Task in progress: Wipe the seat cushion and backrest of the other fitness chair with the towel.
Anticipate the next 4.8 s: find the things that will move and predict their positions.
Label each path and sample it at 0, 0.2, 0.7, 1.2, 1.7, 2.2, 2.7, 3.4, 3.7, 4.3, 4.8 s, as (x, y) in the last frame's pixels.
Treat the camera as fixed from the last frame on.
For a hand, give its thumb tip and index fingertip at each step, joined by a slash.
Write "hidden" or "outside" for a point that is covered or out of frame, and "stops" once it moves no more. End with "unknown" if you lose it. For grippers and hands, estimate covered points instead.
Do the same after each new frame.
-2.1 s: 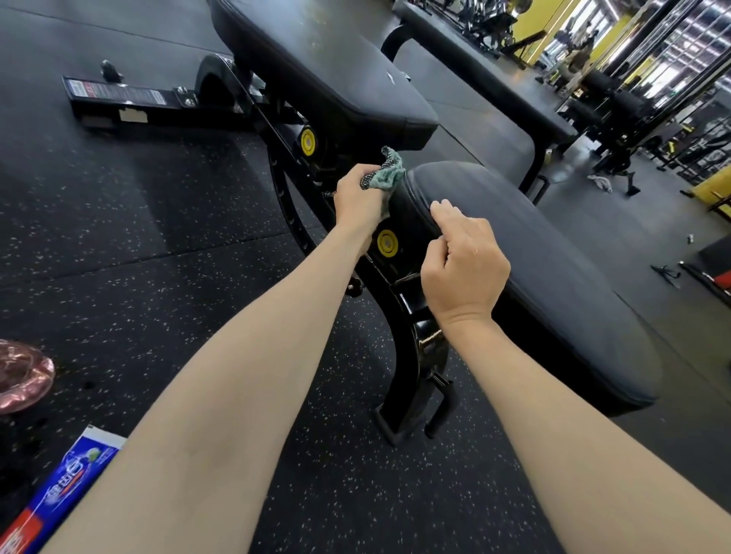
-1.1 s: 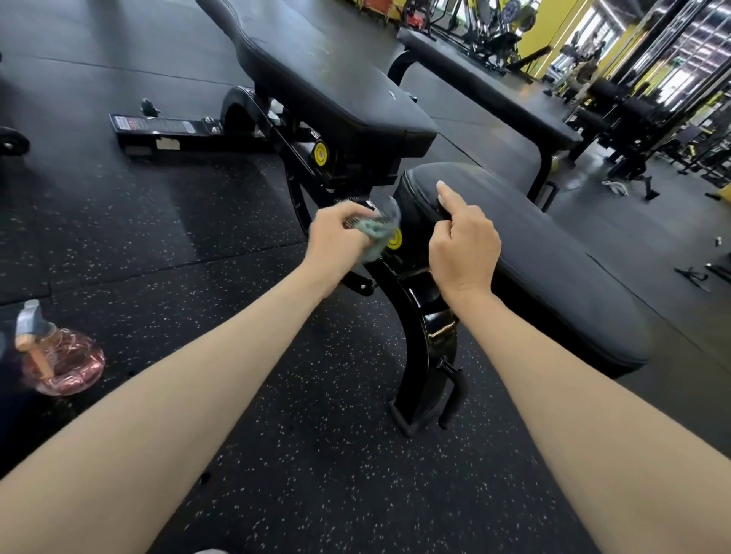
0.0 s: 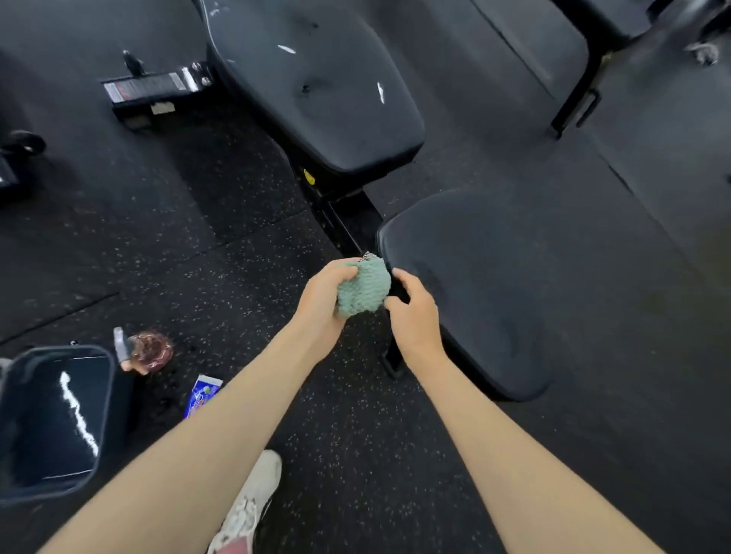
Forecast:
green mesh towel: (363, 287) (380, 272) (406, 258) (422, 274) (408, 277) (401, 271) (402, 230) (415, 194) (459, 180) (450, 185) (401, 213)
left hand: (354, 273)/(370, 262) (364, 257)/(386, 247) (393, 258)/(394, 240) (430, 254)/(430, 227) (405, 240)/(416, 249) (428, 240)/(434, 250) (409, 219)/(408, 213) (422, 192)/(412, 199) (460, 180)/(451, 188) (450, 184)/(445, 187) (383, 213)/(401, 210)
right hand: (388, 301)/(391, 267) (391, 285)/(368, 274) (423, 275)/(422, 246) (441, 237)/(406, 253) (416, 274)/(403, 261) (408, 261)/(422, 255) (421, 217)/(422, 234) (454, 217)/(475, 187) (454, 218)/(488, 185) (438, 211)/(473, 177) (422, 211)/(456, 177)

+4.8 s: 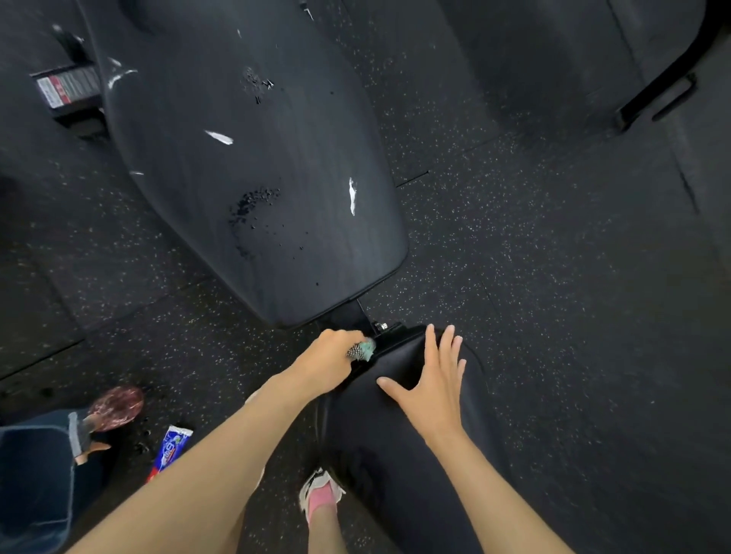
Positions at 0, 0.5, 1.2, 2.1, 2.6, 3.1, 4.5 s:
green mesh towel: (361, 351) (373, 349) (369, 353) (330, 373) (312, 444) (287, 438) (467, 472)
left hand: (338, 355)/(363, 341) (360, 356)/(375, 337) (369, 360)/(376, 339) (336, 378)/(343, 364) (318, 459)/(310, 429) (291, 449)/(287, 425) (453, 495)/(472, 462)
right hand: (379, 372)/(433, 319) (363, 372)/(406, 321) (385, 381)/(413, 342) (357, 391)/(351, 352) (354, 440)/(347, 398) (353, 446)/(344, 405) (495, 495)/(504, 449)

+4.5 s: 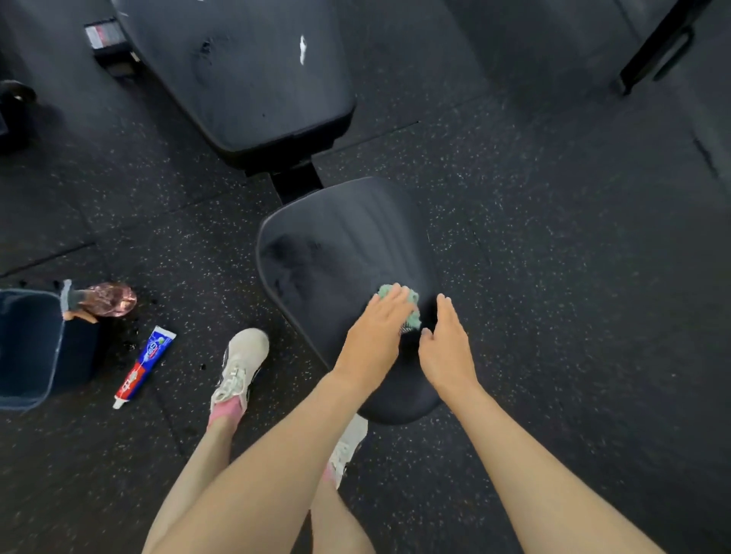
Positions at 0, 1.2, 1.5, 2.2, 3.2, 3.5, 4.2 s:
green mesh towel: (402, 307) (402, 271) (411, 263) (439, 263) (466, 229) (497, 231) (503, 267)
left hand: (387, 330)/(407, 297) (391, 294)/(417, 261) (406, 261)/(416, 247) (427, 244)/(452, 249) (462, 208)/(463, 207) (479, 205)/(471, 207) (507, 224)/(502, 233)
right hand: (429, 330)/(443, 293) (457, 327)/(447, 286) (461, 319)/(445, 290) (453, 284)/(439, 274) (494, 236)/(484, 237) (531, 247)/(527, 238) (501, 245)/(495, 231)

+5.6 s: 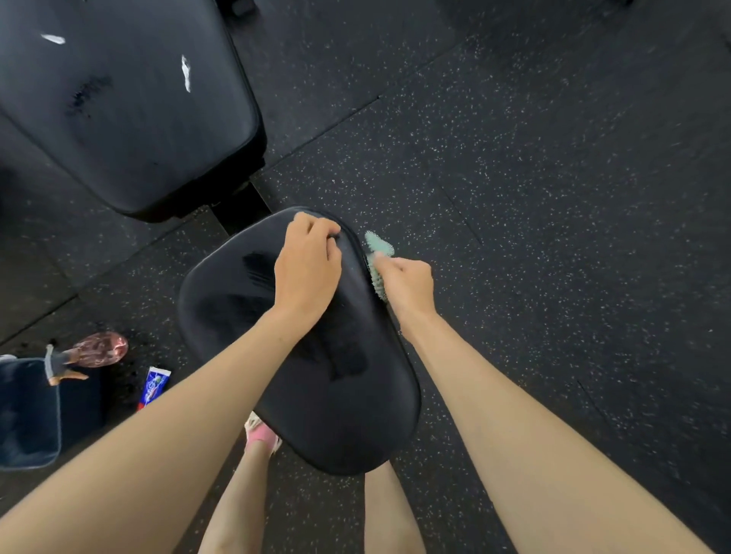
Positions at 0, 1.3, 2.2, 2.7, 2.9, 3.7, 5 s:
green mesh towel: (377, 260) (366, 238) (392, 298) (372, 247) (367, 247) (375, 262) (379, 284)
left hand: (328, 238)/(334, 229) (335, 239)/(342, 225) (335, 237)/(342, 217) stops
right hand: (379, 266)/(398, 275) (372, 255)/(370, 260) (398, 303)/(394, 309) (377, 255)/(389, 261) (371, 260)/(366, 266) (379, 285)/(378, 284) (391, 293)/(386, 300)

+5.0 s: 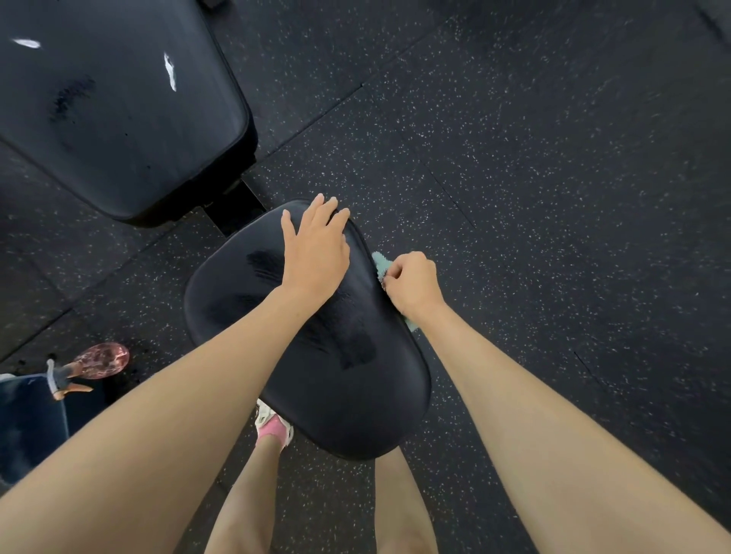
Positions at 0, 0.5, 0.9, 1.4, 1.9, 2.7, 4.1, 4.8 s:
green mesh towel: (383, 272) (437, 275) (472, 261) (439, 257) (425, 251) (418, 241) (480, 231) (447, 241)
left hand: (336, 232)/(341, 206) (392, 269)/(404, 239) (445, 267)/(437, 265) (369, 176)/(373, 192) (320, 191)/(326, 205) (334, 238)/(332, 207) (471, 183)/(481, 188) (416, 226)/(413, 224)
right hand: (395, 280)/(390, 287) (439, 222)/(419, 259) (485, 213)/(460, 224) (484, 288)/(480, 285) (500, 257)/(488, 258) (503, 258)/(499, 233) (475, 194)/(466, 201) (487, 221)/(467, 216)

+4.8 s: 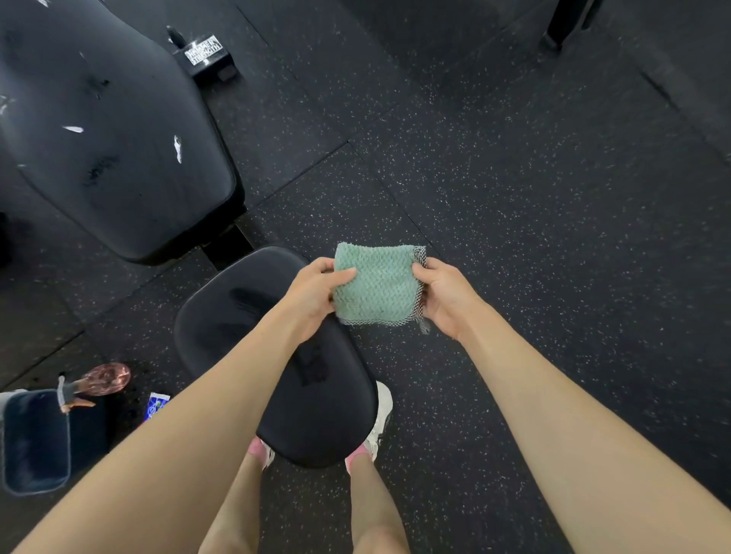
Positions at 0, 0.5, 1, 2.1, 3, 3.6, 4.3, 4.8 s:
green mesh towel: (379, 283) (371, 287) (372, 279) (344, 271) (351, 283) (314, 240) (308, 233) (259, 244)
left hand: (354, 272)/(351, 270) (344, 307)/(357, 270) (348, 272)/(349, 276) (337, 270)/(339, 258) (336, 275)/(340, 273) (305, 240)/(299, 237) (301, 241)/(295, 235) (252, 240)/(247, 240)
right hand: (412, 268)/(398, 263) (397, 302)/(394, 272) (396, 286)/(401, 286) (348, 313)/(357, 308) (325, 309)/(336, 308) (323, 297)/(340, 297) (301, 269)/(323, 272) (304, 271)/(327, 271)

